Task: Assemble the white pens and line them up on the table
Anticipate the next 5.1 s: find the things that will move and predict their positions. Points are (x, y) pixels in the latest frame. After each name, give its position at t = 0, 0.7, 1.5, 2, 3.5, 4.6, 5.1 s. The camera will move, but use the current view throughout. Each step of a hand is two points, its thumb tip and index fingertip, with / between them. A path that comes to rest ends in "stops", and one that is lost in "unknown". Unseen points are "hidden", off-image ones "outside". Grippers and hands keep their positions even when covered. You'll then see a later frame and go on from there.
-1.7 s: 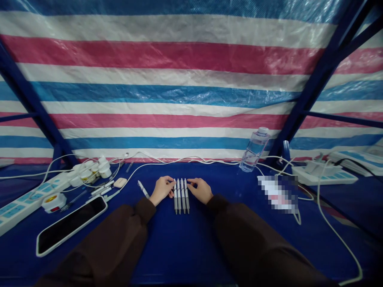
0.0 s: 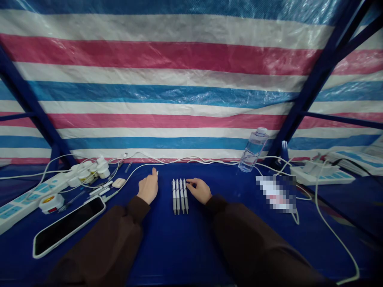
white pen with gray grip: (159, 184) (180, 179) stops
left hand: (154, 180)/(154, 168) (175, 186)/(180, 184) (173, 179)/(175, 174) (174, 180)/(175, 178) stops
right hand: (188, 183)/(185, 181) (195, 177)/(191, 165) (191, 179)/(185, 175) (190, 181)/(188, 179) (188, 180)/(184, 178) (188, 182)/(184, 180) (187, 182)/(181, 177)

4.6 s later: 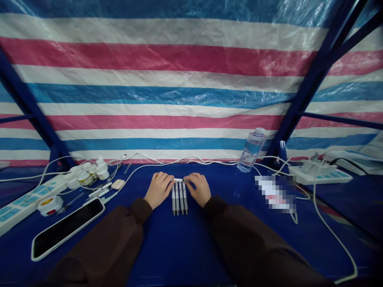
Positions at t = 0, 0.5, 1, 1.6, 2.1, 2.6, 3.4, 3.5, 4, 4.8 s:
white pen with gray grip: (179, 180) (178, 180) (178, 179) (164, 168) (161, 174) (161, 173) (170, 177) (171, 177) (178, 180) (178, 181)
left hand: (174, 182)/(175, 180) (174, 182)/(175, 180) (174, 181)/(174, 181) (163, 173)/(164, 167) (163, 173)/(162, 171) (163, 172)/(161, 170) (170, 179)/(170, 177) (170, 179)/(170, 177) (171, 182)/(174, 180) (172, 182)/(174, 181)
right hand: (187, 182)/(183, 181) (186, 183)/(180, 177) (189, 181)/(183, 179) (195, 175)/(193, 169) (196, 174)/(197, 169) (194, 175)/(196, 169) (193, 179)/(190, 176) (192, 180)/(189, 177) (188, 182)/(185, 181) (186, 181)/(183, 182)

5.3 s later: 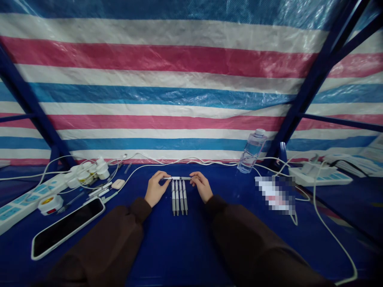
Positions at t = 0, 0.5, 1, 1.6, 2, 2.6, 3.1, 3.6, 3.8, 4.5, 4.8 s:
white pen with gray grip: (178, 178) (179, 178) (178, 179) (178, 180) (178, 180) (178, 178) (179, 179) (179, 179) (179, 179) (174, 175) (165, 173)
left hand: (169, 179)/(171, 178) (170, 179)/(172, 179) (172, 181)/(173, 181) (172, 181)/(174, 181) (173, 182)/(174, 181) (173, 180)/(173, 180) (172, 181)/(173, 180) (173, 181)/(174, 180) (173, 180)/(174, 180) (172, 178)/(171, 177) (161, 170)/(156, 165)
right hand: (192, 177)/(190, 176) (191, 173)/(192, 179) (195, 175)/(196, 182) (192, 174)/(200, 184) (192, 175)/(193, 181) (193, 173)/(197, 183) (192, 175)/(198, 183) (193, 174)/(195, 182) (192, 175)/(195, 183) (196, 170)/(198, 185) (196, 170)/(197, 184)

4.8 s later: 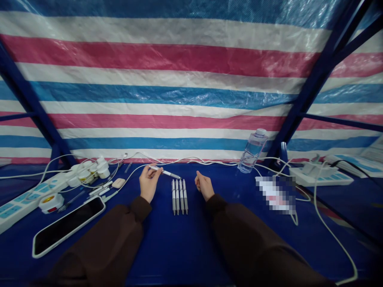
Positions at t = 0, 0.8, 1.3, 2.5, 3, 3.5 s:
white pen with gray grip: (165, 172) (166, 181) (165, 186) (166, 199) (169, 198) (169, 198)
left hand: (162, 169)/(156, 164) (162, 170)/(157, 164) (162, 169)/(159, 165) (170, 183)/(170, 179) stops

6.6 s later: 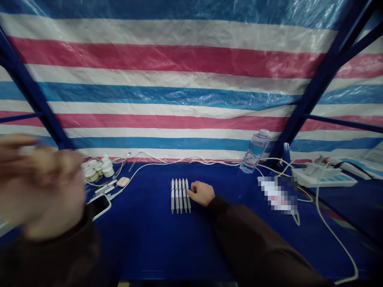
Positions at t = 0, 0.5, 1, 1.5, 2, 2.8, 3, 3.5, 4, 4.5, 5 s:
white pen with gray grip: (172, 196) (172, 196) (172, 196) (172, 196) (172, 196) (172, 196) (172, 196) (176, 210) (158, 204) hidden hidden
white pen with gray grip: (177, 196) (177, 196) (177, 196) (177, 196) (177, 196) (177, 196) (177, 196) (178, 207) (162, 201) hidden hidden
white pen with gray grip: (180, 196) (180, 196) (180, 196) (180, 196) (180, 196) (180, 196) (180, 196) (181, 204) (166, 189) hidden hidden
white pen with gray grip: (184, 196) (184, 196) (184, 196) (184, 196) (184, 196) (184, 196) (184, 196) (183, 200) (168, 187) hidden hidden
white pen with gray grip: (188, 196) (194, 189) (190, 178) (186, 179) (184, 180) (185, 182) (185, 181) stops
right hand: (189, 191)/(195, 194) (192, 189)/(196, 190) (193, 179)/(193, 180) (191, 182)/(184, 176) (193, 182)/(185, 178) (190, 180)/(188, 183) (191, 179)/(189, 184) (196, 177)/(193, 180) (198, 178)/(194, 180) (191, 180)/(189, 178) (192, 180)/(187, 180)

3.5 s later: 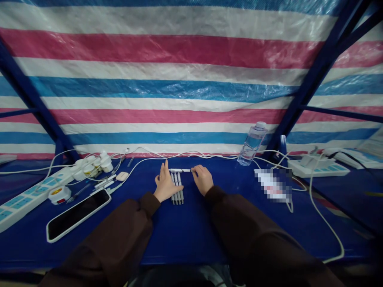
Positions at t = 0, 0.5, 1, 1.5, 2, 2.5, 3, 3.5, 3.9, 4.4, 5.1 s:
white pen with gray grip: (173, 199) (156, 194) hidden hidden hidden hidden hidden hidden hidden hidden hidden
white pen with gray grip: (176, 197) (160, 192) hidden hidden hidden hidden hidden (158, 192) stops
white pen with gray grip: (179, 195) (165, 181) hidden hidden hidden hidden hidden (163, 188) stops
white pen with gray grip: (181, 192) (167, 179) hidden hidden hidden hidden hidden (170, 185) stops
white pen with gray grip: (183, 171) (184, 171) (184, 171) (182, 172) (181, 173) (183, 173) (178, 174) (167, 164) (166, 164) (164, 164) (174, 167)
gray pen grip with refill: hidden hidden hidden hidden hidden hidden (190, 172) (203, 165) (202, 172) (198, 167) (193, 168)
left hand: (182, 185)/(168, 160) (170, 180)/(165, 158) (176, 174)/(179, 170) (175, 171)/(174, 175) (174, 171)/(171, 177) (176, 172)/(172, 181) (172, 170)/(167, 183) (167, 163)/(164, 173) (166, 163)/(164, 173) (164, 162)/(165, 167) (172, 168)/(171, 170)
right hand: (194, 170)/(192, 173) (196, 171)/(193, 173) (190, 173)/(188, 172) (190, 173)/(186, 173) (189, 174)/(184, 172) (191, 172)/(185, 170) (195, 171)/(189, 172) (199, 170)/(198, 167) (202, 169)/(201, 166) (196, 166)/(199, 166) (196, 167)/(196, 168)

